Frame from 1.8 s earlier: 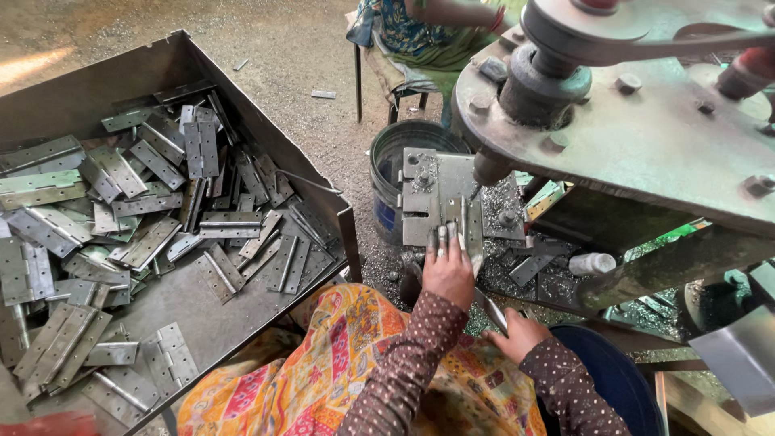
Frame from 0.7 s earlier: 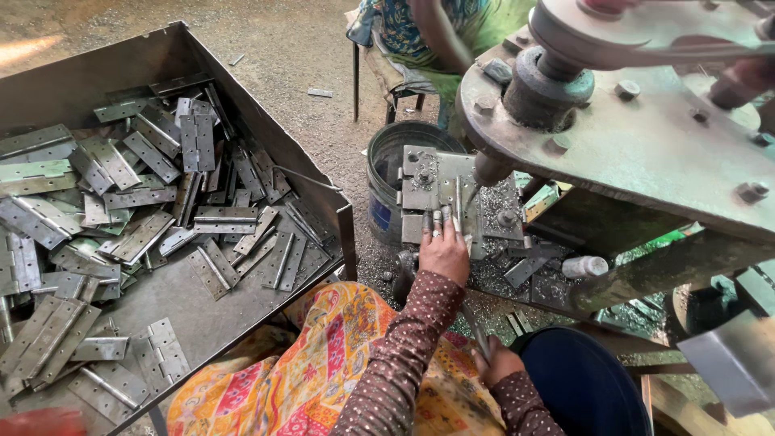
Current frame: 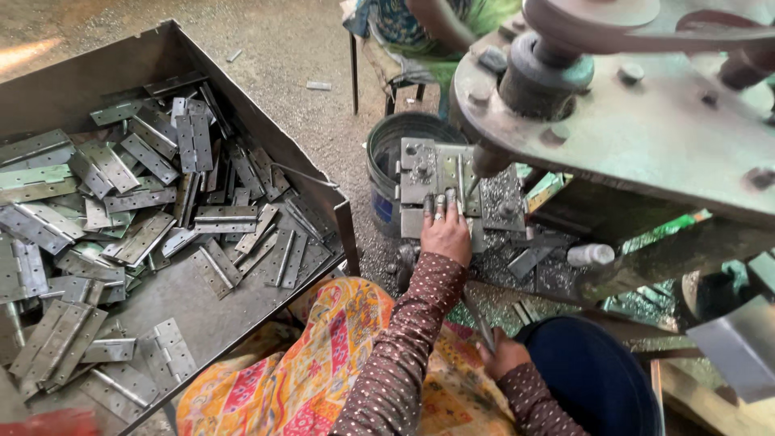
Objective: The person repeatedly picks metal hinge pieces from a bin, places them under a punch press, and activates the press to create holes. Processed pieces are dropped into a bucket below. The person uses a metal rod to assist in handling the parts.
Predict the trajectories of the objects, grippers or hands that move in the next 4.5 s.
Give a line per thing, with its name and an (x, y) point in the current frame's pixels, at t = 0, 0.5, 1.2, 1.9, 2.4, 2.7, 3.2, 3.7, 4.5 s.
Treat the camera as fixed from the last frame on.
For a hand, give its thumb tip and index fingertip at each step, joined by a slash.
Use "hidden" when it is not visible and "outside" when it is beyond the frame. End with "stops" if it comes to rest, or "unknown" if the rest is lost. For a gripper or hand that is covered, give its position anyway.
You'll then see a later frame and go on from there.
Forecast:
metal press lever: (481, 325) (480, 321) (500, 277) (504, 276) (508, 275) (494, 269) (479, 281) (486, 298) (487, 297)
steel hinge: (166, 354) (166, 354) (166, 354) (181, 325) (184, 323) (178, 339) (248, 289) (456, 239) (460, 217)
left hand: (458, 229)/(455, 217) (454, 214)/(451, 210) (328, 275)/(319, 263) (218, 310)/(198, 309) (211, 301)/(184, 288) (185, 325)/(182, 315) (256, 293)/(257, 276) (469, 265)/(460, 236) (460, 243)/(457, 236)
right hand: (479, 348)/(494, 340) (480, 346)/(495, 335) (524, 275)/(531, 272) (531, 265)/(537, 267) (530, 266)/(539, 269) (522, 276)/(531, 270) (494, 314)/(510, 303) (485, 326)/(507, 319) (487, 334)/(511, 319)

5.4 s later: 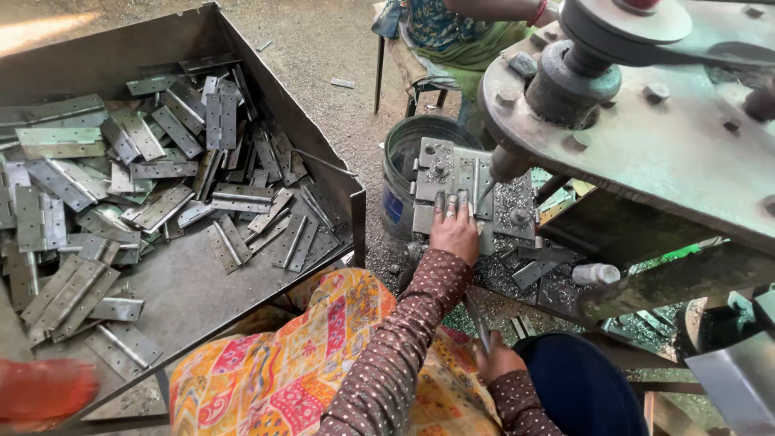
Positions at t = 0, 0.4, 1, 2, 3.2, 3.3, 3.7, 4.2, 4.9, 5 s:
metal press lever: (478, 321) (488, 301) (489, 302) (493, 298) (482, 310) (478, 326) (490, 302) (479, 315) (481, 313) (492, 299)
steel hinge: (475, 187) (472, 175) (470, 184) (450, 210) (474, 217) (473, 218) (476, 210) (471, 199) (476, 187) (477, 178)
left hand: (470, 225)/(465, 216) (466, 217)/(463, 212) (460, 235)/(462, 227) (448, 226)/(433, 206) (469, 243)/(465, 235) (468, 244)/(464, 234) (470, 235)/(468, 226) (466, 240)/(462, 229) (469, 231)/(470, 220) (468, 225)/(467, 212)
right hand: (477, 345)/(493, 337) (482, 329)/(502, 325) (501, 308)/(516, 295) (514, 302)/(530, 288) (481, 341)/(501, 329) (476, 346)/(492, 331) (493, 330)/(507, 320) (478, 342)/(496, 328) (480, 342)/(497, 324) (489, 333)/(507, 320)

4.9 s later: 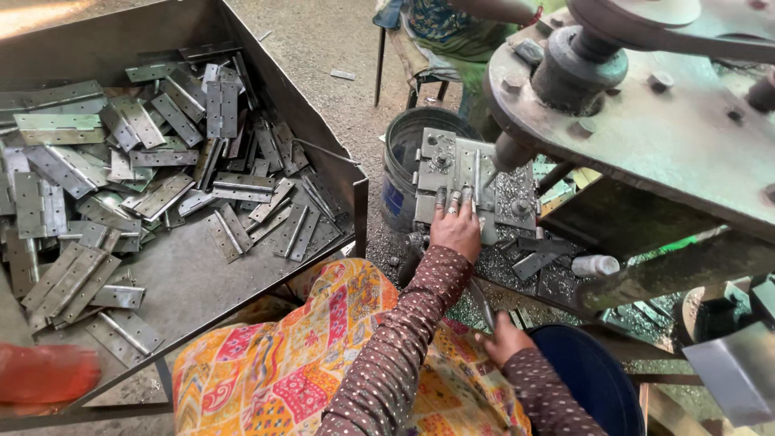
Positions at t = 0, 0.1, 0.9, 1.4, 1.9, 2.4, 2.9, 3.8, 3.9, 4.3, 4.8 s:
metal press lever: (481, 303) (492, 290) (496, 269) (496, 269) (496, 269) (481, 272) (487, 270) (493, 275) (493, 275) (479, 303) (478, 314)
steel hinge: (477, 177) (478, 168) (474, 149) stops
steel hinge: (228, 233) (228, 233) (228, 233) (221, 228) (214, 238) (231, 264) (362, 240) (477, 205) stops
left hand: (471, 221)/(471, 210) (469, 215)/(468, 202) (391, 234)/(386, 222) (247, 240)/(225, 236) (214, 249)/(207, 246) (224, 268)/(223, 254) (354, 261)/(350, 249) (473, 239)/(469, 218) stops
right hand: (480, 332)/(497, 314) (489, 323)/(507, 310) (528, 281)/(534, 270) unknown

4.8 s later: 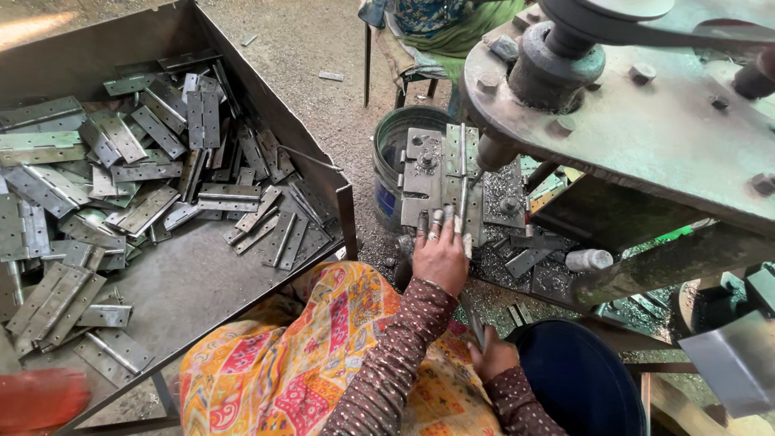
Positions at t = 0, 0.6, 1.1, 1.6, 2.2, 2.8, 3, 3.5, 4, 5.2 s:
metal press lever: (472, 321) (480, 312) (485, 296) (479, 310) (478, 309) (494, 296) (494, 296) (494, 296) (494, 296) (479, 317)
steel hinge: (463, 210) (466, 190) (466, 182) (469, 177) (469, 156) (475, 230) (474, 213) (451, 200) (467, 211) (463, 189)
left hand: (459, 245)/(454, 229) (463, 220)/(459, 209) (459, 225)/(457, 217) (461, 214)/(461, 206) (459, 195)/(457, 190) (466, 254)/(465, 242) (484, 228)/(472, 221) (441, 211)/(433, 190) (464, 242)/(460, 230) (463, 217)/(458, 205)
right hand: (472, 339)/(486, 328) (477, 333)/(494, 325) (482, 329)/(501, 322) (475, 335)/(495, 329) (476, 333)/(492, 328) (509, 290)/(526, 278) (511, 290)/(530, 276) (510, 289)/(525, 277) (506, 290)/(520, 281) (476, 332)/(492, 329)

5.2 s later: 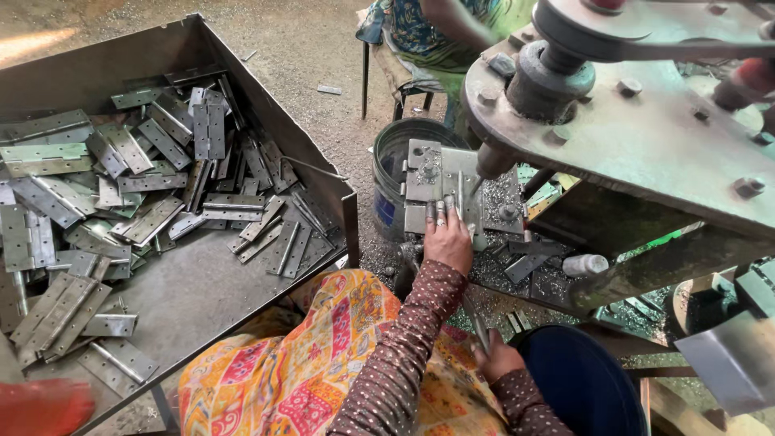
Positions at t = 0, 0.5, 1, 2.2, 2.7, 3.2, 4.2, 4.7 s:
metal press lever: (477, 327) (491, 299) (480, 317) (476, 324) (485, 290) (485, 290) (476, 277) (487, 281)
steel hinge: (460, 201) (465, 193) (465, 186) (466, 175) (461, 165) stops
steel hinge: (288, 249) (288, 249) (288, 249) (288, 249) (288, 249) (296, 240) (292, 228) (428, 201)
left hand: (461, 228)/(455, 217) (464, 237)/(461, 228) (462, 227)/(460, 214) (462, 219)/(458, 221) (341, 261)/(330, 249) (284, 243)/(277, 231) (288, 238)/(273, 229) (439, 226)/(419, 207)
right hand: (474, 342)/(490, 339) (488, 324)/(508, 320) (481, 342)/(498, 330) (470, 345)/(491, 334) (512, 287)/(522, 280) (533, 281)/(542, 279) (498, 283)/(505, 280) (499, 287)/(506, 279)

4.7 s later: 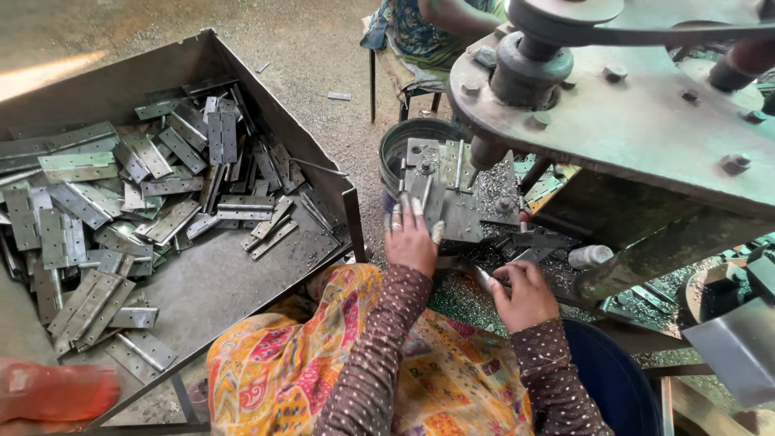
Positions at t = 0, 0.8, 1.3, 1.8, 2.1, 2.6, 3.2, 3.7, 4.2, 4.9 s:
metal press lever: (482, 276) (486, 289) (479, 314) (477, 324) (486, 292) (476, 312) (475, 318) (490, 292) stops
steel hinge: (423, 200) (460, 211) (459, 213) (458, 201) (461, 194) (459, 185) (458, 169) (470, 233) (439, 209) (461, 216)
left hand: (434, 224)/(415, 207) (460, 232)/(453, 220) (459, 236)/(454, 229) (457, 225)/(453, 218) (459, 225)/(454, 217) (453, 220)/(451, 212) (452, 209)/(449, 207) (450, 258)/(459, 239) (471, 219)/(472, 205) (463, 243)/(455, 228)
right hand: (494, 282)/(501, 274) (489, 304)/(502, 292) (479, 337)/(494, 332) (476, 341)/(492, 335) (486, 326)/(508, 316) (472, 340)/(490, 329) (472, 342)/(490, 330) (508, 277)/(530, 262) (507, 284)/(527, 271) (502, 285)/(515, 272)

